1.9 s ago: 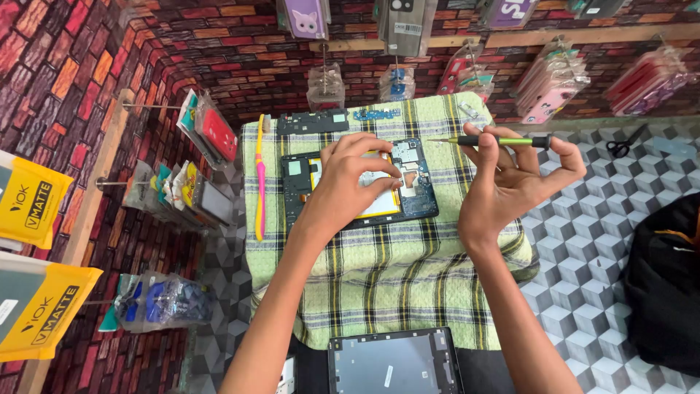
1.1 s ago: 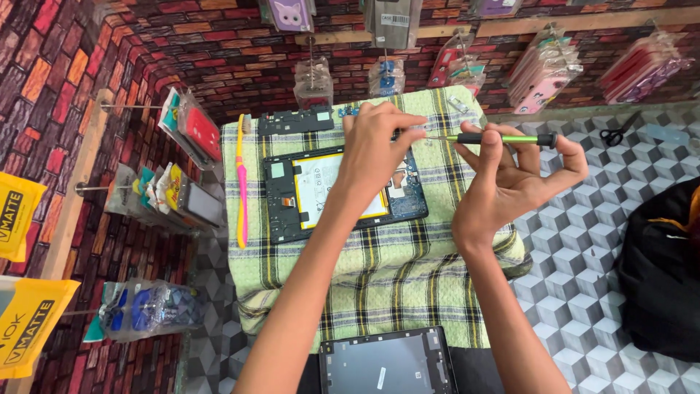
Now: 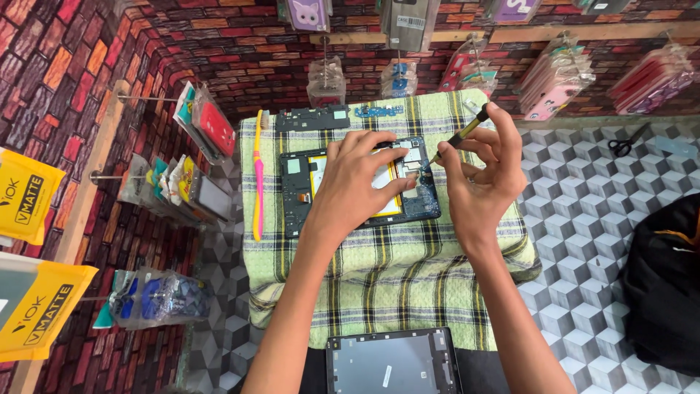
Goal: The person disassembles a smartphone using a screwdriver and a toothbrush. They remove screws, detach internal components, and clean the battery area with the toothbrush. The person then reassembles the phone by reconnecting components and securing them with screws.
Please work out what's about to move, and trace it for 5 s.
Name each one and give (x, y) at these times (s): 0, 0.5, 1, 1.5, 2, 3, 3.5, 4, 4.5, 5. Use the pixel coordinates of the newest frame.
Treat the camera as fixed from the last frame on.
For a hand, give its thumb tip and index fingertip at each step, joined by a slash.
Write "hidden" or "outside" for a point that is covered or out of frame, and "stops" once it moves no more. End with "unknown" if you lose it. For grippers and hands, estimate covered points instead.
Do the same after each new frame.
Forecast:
green and black screwdriver: (459, 136) (453, 129) (453, 123) (453, 124) (454, 127) (460, 134) (454, 134) (458, 135) (463, 134) (455, 135)
left hand: (416, 187)/(405, 152) (422, 208)/(402, 146) (416, 181)/(407, 151) (414, 172)/(406, 151) (414, 172)/(406, 151) (414, 172)/(415, 153) (398, 168)/(418, 172) (399, 166)/(419, 171) (410, 174)/(416, 165) (407, 172)/(416, 166)
right hand: (445, 144)/(492, 105) (438, 144)/(480, 92) (436, 127)/(472, 83) (436, 142)/(475, 92) (436, 142)/(480, 94) (448, 141)/(490, 105) (443, 139)/(485, 102) (447, 140)/(493, 105) (456, 134)/(502, 99) (446, 142)/(487, 102)

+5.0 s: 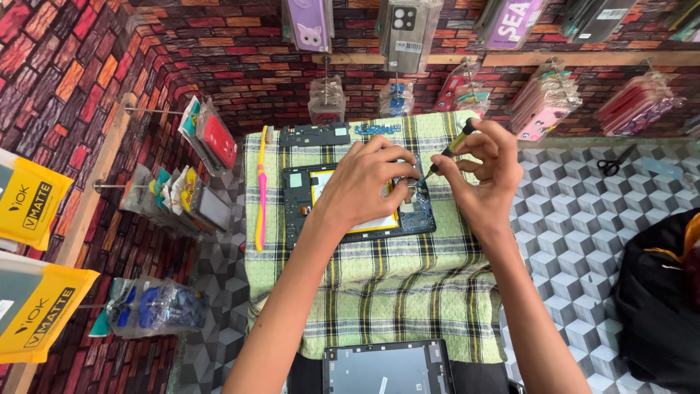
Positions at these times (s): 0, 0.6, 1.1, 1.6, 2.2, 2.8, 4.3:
green and black screwdriver: (450, 151) (451, 148) (448, 153) (453, 158) (450, 157) (440, 155) (430, 156)
left hand: (404, 185)/(412, 179) (404, 184)/(412, 179) (400, 184)/(411, 180) (399, 186)/(411, 180) (398, 184)/(411, 179) (398, 184)/(408, 176) (369, 163)/(391, 130)
right hand: (441, 157)/(479, 121) (448, 153)/(479, 116) (435, 159)/(477, 121) (435, 159)/(483, 129) (432, 163)/(477, 130) (433, 167)/(461, 133) (427, 172)/(452, 138)

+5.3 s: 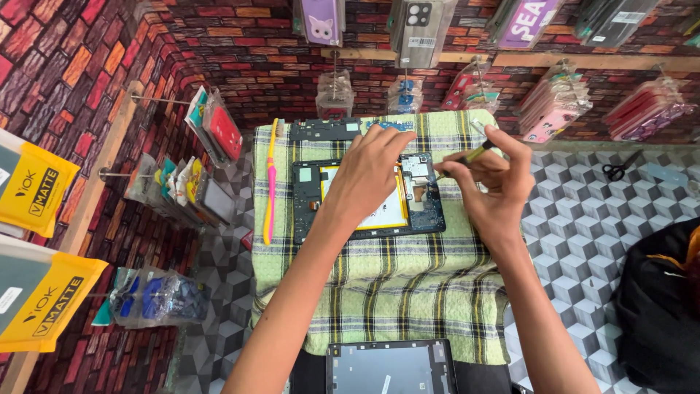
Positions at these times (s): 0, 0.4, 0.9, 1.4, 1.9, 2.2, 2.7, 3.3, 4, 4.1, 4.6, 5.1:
green and black screwdriver: (465, 160) (469, 162) (459, 175) (448, 189) stops
yellow and pink toothbrush: (272, 181) (272, 181) (272, 181) (272, 181) (272, 181) (272, 181) (272, 181) (247, 156) (434, 197) (434, 194) (442, 197) (433, 185)
small blue circuit board: (390, 126) (390, 126) (396, 143) (406, 172) (404, 174) (402, 173) (403, 177) (404, 182) (373, 189) (373, 188) (373, 186) (374, 181)
left hand: (387, 160)/(410, 133) (368, 149)/(380, 106) (385, 140)/(388, 138) (393, 144)/(399, 130) (392, 142)/(398, 131) (391, 142)/(398, 128) (406, 213)/(400, 175) (400, 210)/(387, 173) (340, 220)/(357, 192) (340, 222)/(359, 193) (343, 220)/(366, 187) (360, 204)/(371, 181)
right hand: (449, 162)/(488, 125) (448, 165)/(485, 130) (469, 143)/(472, 139) (454, 143)/(456, 157) (432, 157)/(448, 160) (439, 150)/(451, 157) (313, 172)/(352, 184) (239, 169)/(257, 161) (448, 204)/(440, 190) (458, 212)/(437, 186) (463, 212)/(444, 195) (456, 199)/(438, 183)

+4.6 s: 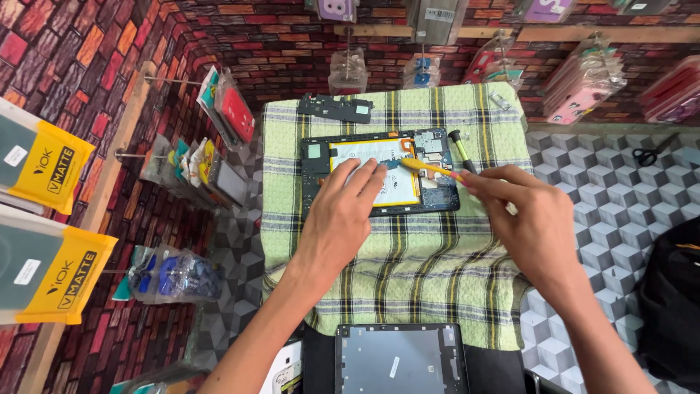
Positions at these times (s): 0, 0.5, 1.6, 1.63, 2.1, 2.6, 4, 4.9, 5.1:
yellow and pink toothbrush: (460, 176) (451, 164) (456, 143) (456, 141) (455, 142) (452, 148) (457, 143) (431, 150) (440, 152)
small blue circuit board: (387, 164) (389, 159) (384, 155) (385, 155) (387, 156) (383, 159) (371, 175) (384, 166) (381, 167)
left hand: (356, 200)/(380, 166) (374, 183)/(385, 159) (378, 158)/(383, 126) (378, 158)/(383, 127) (378, 158)/(383, 132) (377, 159)/(380, 131) (387, 162)/(383, 152) (376, 151)/(386, 133) (378, 153)/(385, 132)
right hand: (483, 192)/(463, 174) (475, 179)/(456, 161) (482, 155)/(458, 141) (483, 151)/(461, 138) (472, 145)/(462, 135) (466, 150)/(457, 143) (470, 150)/(470, 134) (453, 162)/(441, 152) (461, 154)/(454, 148)

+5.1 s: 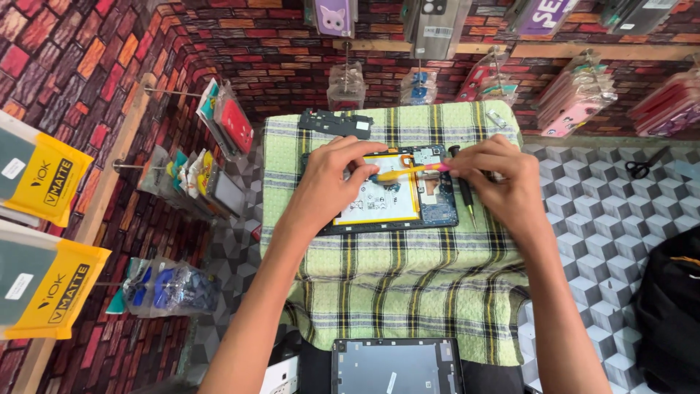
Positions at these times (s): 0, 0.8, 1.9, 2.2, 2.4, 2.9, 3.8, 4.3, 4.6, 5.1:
yellow and pink toothbrush: (439, 167) (443, 165) (449, 166) (437, 163) (430, 160) (434, 153) (450, 170) (471, 135) stops
small blue circuit board: (381, 182) (373, 172) (387, 181) (385, 182) (383, 184) (376, 178) (378, 182) (392, 171) (385, 183) (380, 166)
left hand: (377, 168)/(384, 147) (377, 165)/(383, 155) (385, 186)/(384, 175) (372, 176)/(383, 139) (366, 170)/(386, 127) (388, 192)/(376, 122) (374, 166)/(386, 154) (376, 176)/(389, 159) (365, 174)/(382, 173) (368, 160)/(376, 157)
right hand: (458, 169)/(452, 163) (462, 170)/(459, 156) (464, 173)/(460, 158) (465, 173)/(449, 161) (470, 173)/(440, 155) (469, 163)/(454, 148) (476, 174)/(468, 168) (496, 143)/(492, 134) stops

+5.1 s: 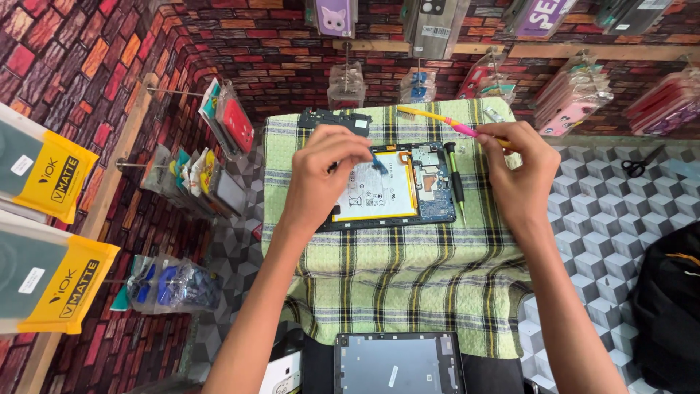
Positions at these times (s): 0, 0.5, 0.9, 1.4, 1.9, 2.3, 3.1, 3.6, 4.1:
yellow and pink toothbrush: (460, 127) (433, 112) (322, 152) (293, 162) (282, 174) stops
small blue circuit board: (374, 162) (310, 130) (249, 194) (264, 194) (328, 187) (328, 186) (303, 179) (304, 188) (304, 186)
left hand: (362, 156)/(369, 153) (310, 139)/(311, 119) (251, 192)/(252, 178) (258, 204)/(264, 186) (312, 188)/(326, 173) (315, 222)/(284, 173) (312, 228)/(295, 207) stops
right hand: (484, 135)/(482, 128) (448, 121)/(453, 106) (334, 158)/(334, 154) (294, 177)/(303, 180) (334, 173)/(336, 154) (335, 181)/(335, 153) (312, 168)/(309, 150) (311, 176)/(312, 159) (307, 170)/(306, 161)

